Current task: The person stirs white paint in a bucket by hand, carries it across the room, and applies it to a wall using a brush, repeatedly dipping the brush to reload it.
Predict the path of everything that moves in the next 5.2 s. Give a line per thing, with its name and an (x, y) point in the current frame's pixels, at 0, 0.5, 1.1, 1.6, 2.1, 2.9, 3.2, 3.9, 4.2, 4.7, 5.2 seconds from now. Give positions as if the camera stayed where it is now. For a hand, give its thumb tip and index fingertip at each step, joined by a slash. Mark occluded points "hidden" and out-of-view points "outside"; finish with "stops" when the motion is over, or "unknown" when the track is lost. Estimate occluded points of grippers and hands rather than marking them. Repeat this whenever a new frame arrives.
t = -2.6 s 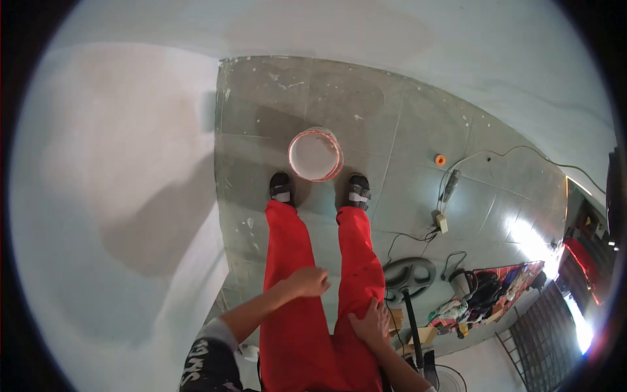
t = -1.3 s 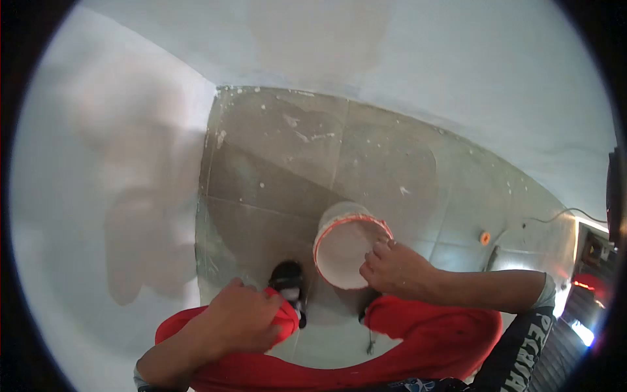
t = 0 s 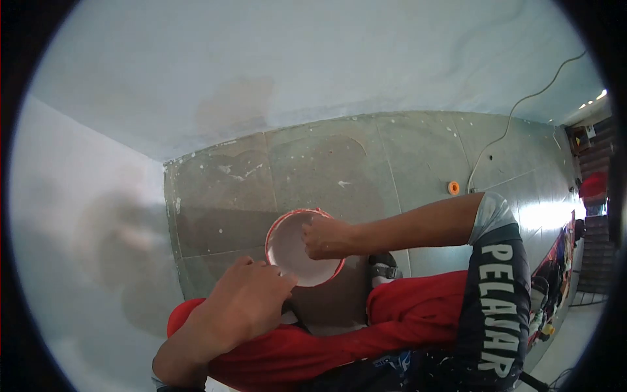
wide paint brush coated in white paint: hidden hidden (329, 228) (322, 238) (333, 237) (310, 255) (295, 256) (295, 258) (291, 244) (294, 237) (311, 244)
left hand: (284, 296)/(281, 290) (259, 231)/(247, 225) (276, 223)/(260, 217) (268, 218)/(256, 213) (269, 214)/(257, 210) (269, 221)/(259, 216) (264, 226)/(253, 219) (263, 231)/(253, 224) (267, 235)/(254, 231) (274, 232)/(259, 230) (260, 229)/(249, 227)
right hand: (320, 247)/(322, 243) (314, 240)/(316, 238) (321, 246)/(320, 241) (347, 233)/(343, 222) (356, 233)/(352, 219) (331, 250)/(326, 245) (308, 256)/(311, 254) (320, 253)/(306, 243) (310, 245)/(296, 233) (317, 247)/(308, 230) (341, 249)/(333, 229)

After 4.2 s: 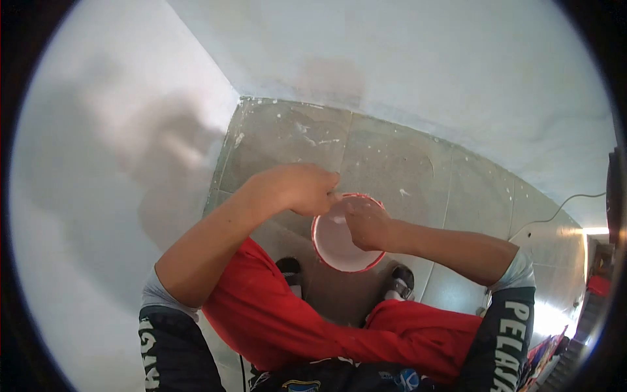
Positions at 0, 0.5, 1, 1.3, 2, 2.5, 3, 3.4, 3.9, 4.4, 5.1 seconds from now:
wide paint brush coated in white paint: (340, 219) (351, 212) (365, 224) (373, 227) (427, 199) hidden hidden hidden hidden (502, 98) hidden
left hand: (335, 196)/(322, 188) (345, 195)/(329, 188) (335, 187)/(322, 182) (333, 183)/(320, 180) (327, 105)/(327, 107) (375, 169)/(367, 162) (362, 181)/(354, 170) (364, 182)/(357, 171) stops
right hand: (358, 227)/(349, 211) (367, 230)/(366, 211) (388, 240)/(389, 221) (399, 239)/(401, 224) (459, 227)/(444, 224) unknown

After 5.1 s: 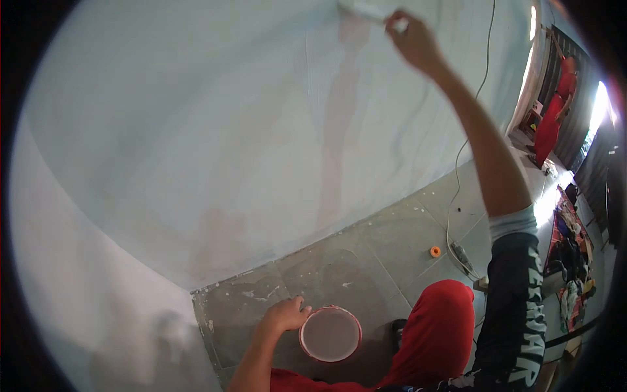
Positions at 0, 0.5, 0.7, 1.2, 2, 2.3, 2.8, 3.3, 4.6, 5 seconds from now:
wide paint brush coated in white paint: (369, 12) (361, 160) (381, 63) (397, 49) (387, 112) (383, 133) (388, 58) (325, 62) (293, 210) (243, 32)
left hand: (309, 306)/(299, 300) (309, 307)/(300, 301) (307, 306)/(297, 300) (303, 306)/(293, 302) (307, 303)/(296, 298) (308, 303)/(297, 296) (308, 305)/(297, 297) (308, 311)/(297, 303) (311, 317)/(303, 312) (310, 317)/(300, 310)
right hand: (388, 22)/(390, 18) (376, 157)/(377, 153) (399, 61)/(400, 63) (408, 64)/(411, 61) (436, 7)/(437, 9) (396, 141)/(397, 139) (408, 63)/(410, 62) (340, 82)/(342, 80) (303, 204)/(306, 201) (262, 16)/(270, 15)

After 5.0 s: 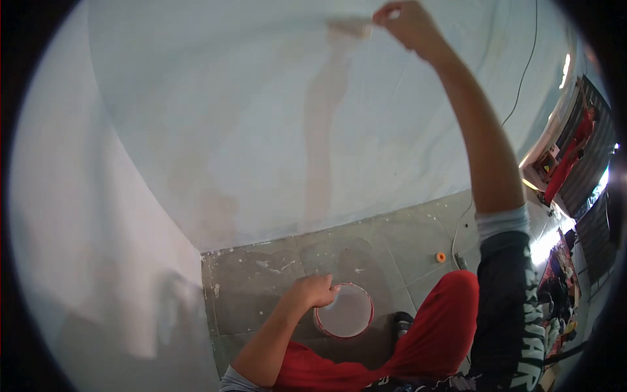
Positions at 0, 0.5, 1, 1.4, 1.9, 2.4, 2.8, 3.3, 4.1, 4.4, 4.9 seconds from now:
wide paint brush coated in white paint: (356, 23) (341, 133) (337, 196) (331, 184) (336, 173) (347, 165) (358, 195) (361, 187) (370, 172) (380, 157) (391, 168)
right hand: (377, 17)/(380, 18) (347, 152)/(350, 141) (348, 191)/(346, 193) (341, 165)/(338, 167) (344, 144)/(339, 149) (365, 157)/(365, 163) (370, 188)/(372, 185) (369, 175)/(371, 170) (380, 153)/(381, 150) (393, 138)/(392, 130) (404, 148)/(408, 139)

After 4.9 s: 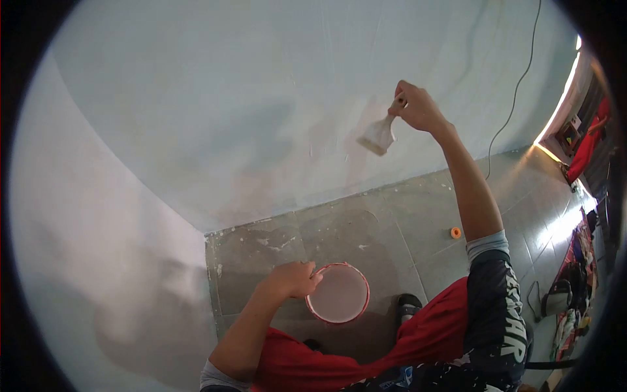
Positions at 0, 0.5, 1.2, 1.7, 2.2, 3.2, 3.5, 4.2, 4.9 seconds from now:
wide paint brush coated in white paint: (380, 132) (389, 152) (389, 135) (345, 163) (351, 143) (351, 192) (330, 192) (313, 139) (349, 106)
right hand: (394, 107)/(399, 97) (398, 132)/(403, 126) (398, 110)/(398, 103) (350, 139)/(352, 138) (358, 117)/(358, 114) (354, 196)/(353, 195) (337, 187)/(337, 188) (324, 156)/(319, 162) (361, 118)/(359, 127)

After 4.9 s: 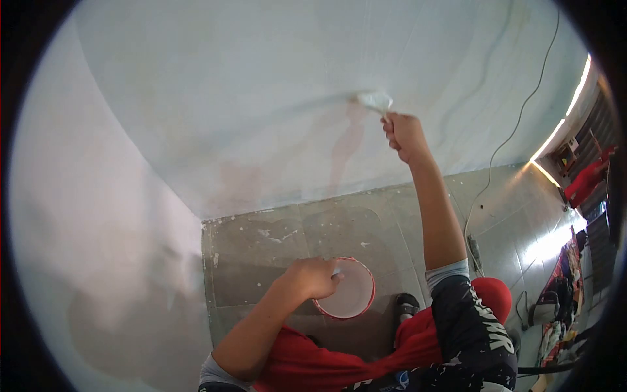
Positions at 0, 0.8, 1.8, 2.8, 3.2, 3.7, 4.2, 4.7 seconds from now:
wide paint brush coated in white paint: (377, 103) (383, 128) (409, 126) (448, 95) (414, 146) (458, 88) (405, 174) (400, 190)
left hand: (340, 275)/(329, 265) (345, 272)/(334, 262) (340, 267)/(328, 260) (330, 268)/(319, 258) stops
right hand: (387, 116)/(384, 124) (393, 133)/(392, 143) (417, 133)/(415, 140) (452, 106)/(451, 116) (419, 157)/(415, 165) (463, 101)/(460, 110) (408, 178)/(409, 185) (404, 190)/(404, 191)

